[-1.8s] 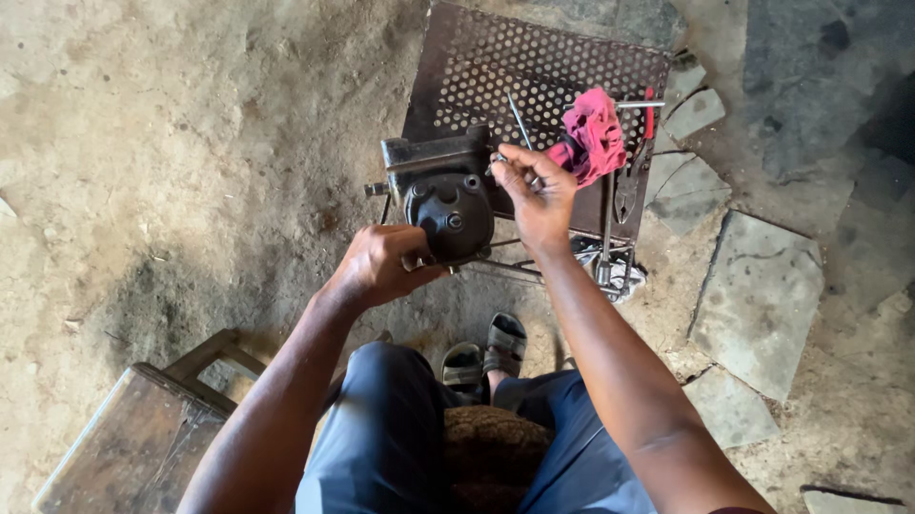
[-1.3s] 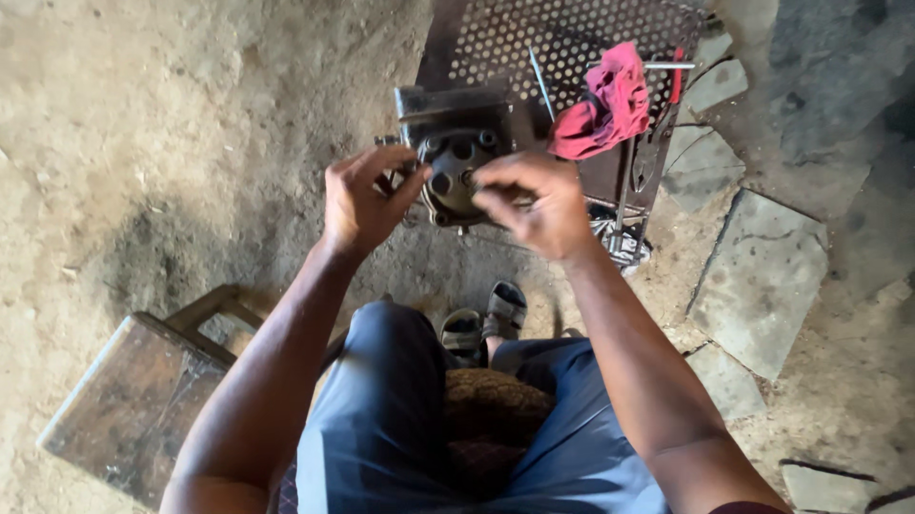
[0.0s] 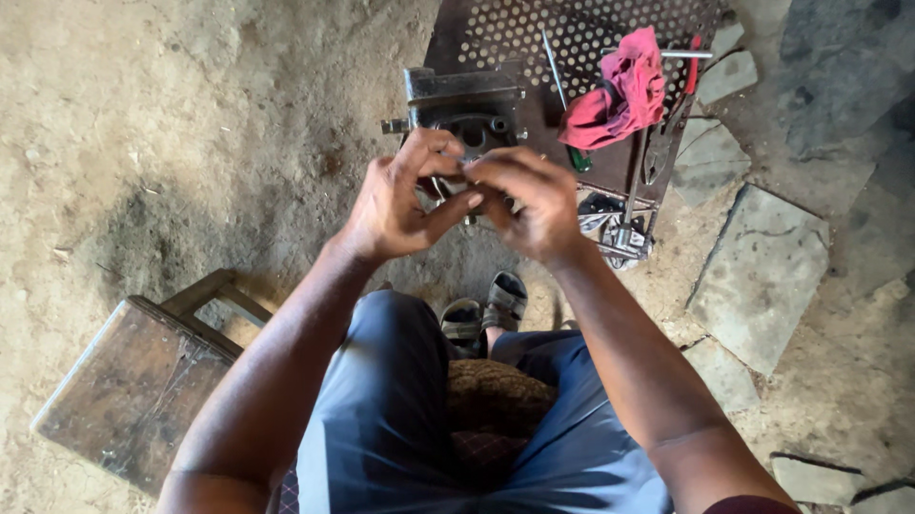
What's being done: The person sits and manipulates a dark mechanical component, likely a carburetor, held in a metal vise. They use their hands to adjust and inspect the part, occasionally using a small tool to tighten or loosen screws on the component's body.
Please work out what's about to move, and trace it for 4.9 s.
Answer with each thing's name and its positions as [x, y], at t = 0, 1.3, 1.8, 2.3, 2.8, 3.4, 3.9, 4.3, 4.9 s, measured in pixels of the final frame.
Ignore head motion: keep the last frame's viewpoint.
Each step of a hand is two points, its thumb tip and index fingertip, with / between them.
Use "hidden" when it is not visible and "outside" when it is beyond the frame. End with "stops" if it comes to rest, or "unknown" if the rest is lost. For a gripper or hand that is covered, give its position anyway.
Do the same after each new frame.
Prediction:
left hand: [474, 195]/[454, 145] [454, 223]/[459, 206] [459, 224]/[455, 204] [452, 224]/[458, 206] [456, 225]/[453, 198] [452, 223]/[462, 206] [456, 221]/[449, 202] [454, 225]/[457, 202] [451, 223]/[461, 209]
right hand: [482, 186]/[472, 171] [497, 130]/[511, 117] [499, 129]/[506, 109] [506, 132]/[506, 108] [502, 136]/[510, 105] [503, 138]/[509, 105] [497, 128]/[512, 113] stops

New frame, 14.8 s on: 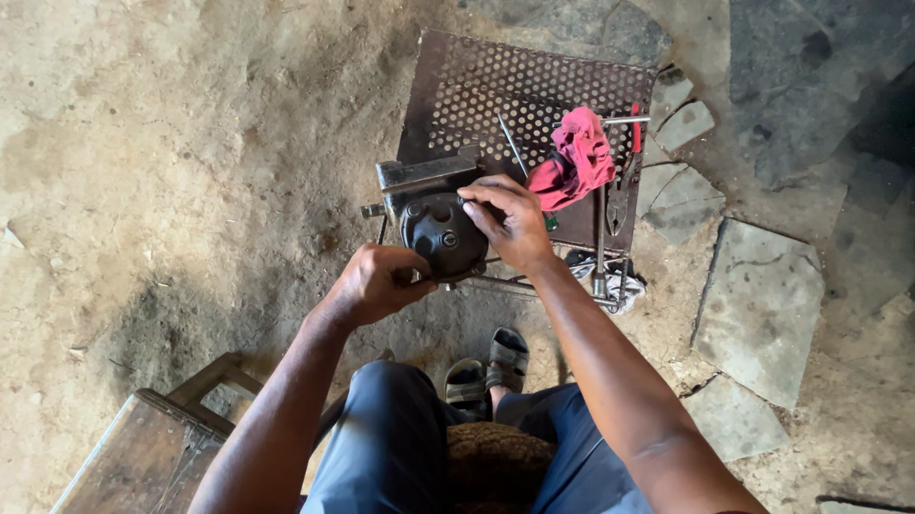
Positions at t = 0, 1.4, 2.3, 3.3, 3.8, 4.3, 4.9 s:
left hand: [431, 288]/[425, 274] [388, 201]/[381, 179] [421, 200]/[407, 195] [407, 208]/[407, 186] [410, 207]/[406, 186] [412, 210]/[407, 189] [417, 211]/[412, 187]
right hand: [467, 206]/[464, 192] [476, 209]/[480, 202] [482, 266]/[479, 256] [491, 259]/[472, 248] [481, 262]/[473, 243] [470, 271]/[488, 251] [469, 269]/[487, 253]

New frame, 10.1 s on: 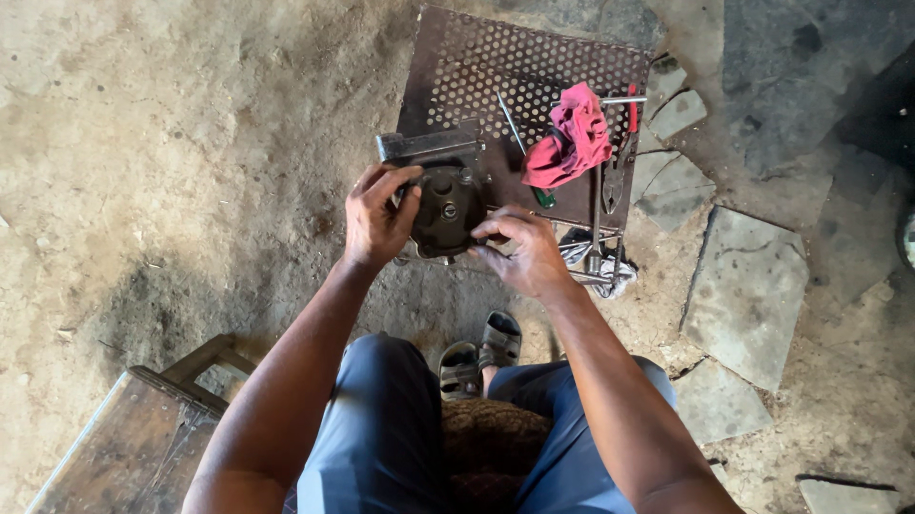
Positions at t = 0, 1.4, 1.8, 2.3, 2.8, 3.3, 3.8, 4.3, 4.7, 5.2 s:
left hand: [412, 189]/[413, 172] [419, 186]/[404, 176] [420, 187]/[407, 177] [420, 185]/[404, 178] [422, 188]/[401, 178] [420, 187]/[409, 176] [404, 172]/[394, 157] [390, 170]/[383, 149] [392, 173]/[385, 153] [454, 205]/[431, 178]
right hand: [472, 254]/[477, 237] [476, 248]/[477, 233] [483, 237]/[486, 223] [483, 235]/[486, 223] [484, 235]/[486, 222] [485, 233]/[486, 220] [508, 198]/[508, 182] [437, 183]/[435, 172] [424, 192]/[421, 177] [464, 217]/[455, 185]

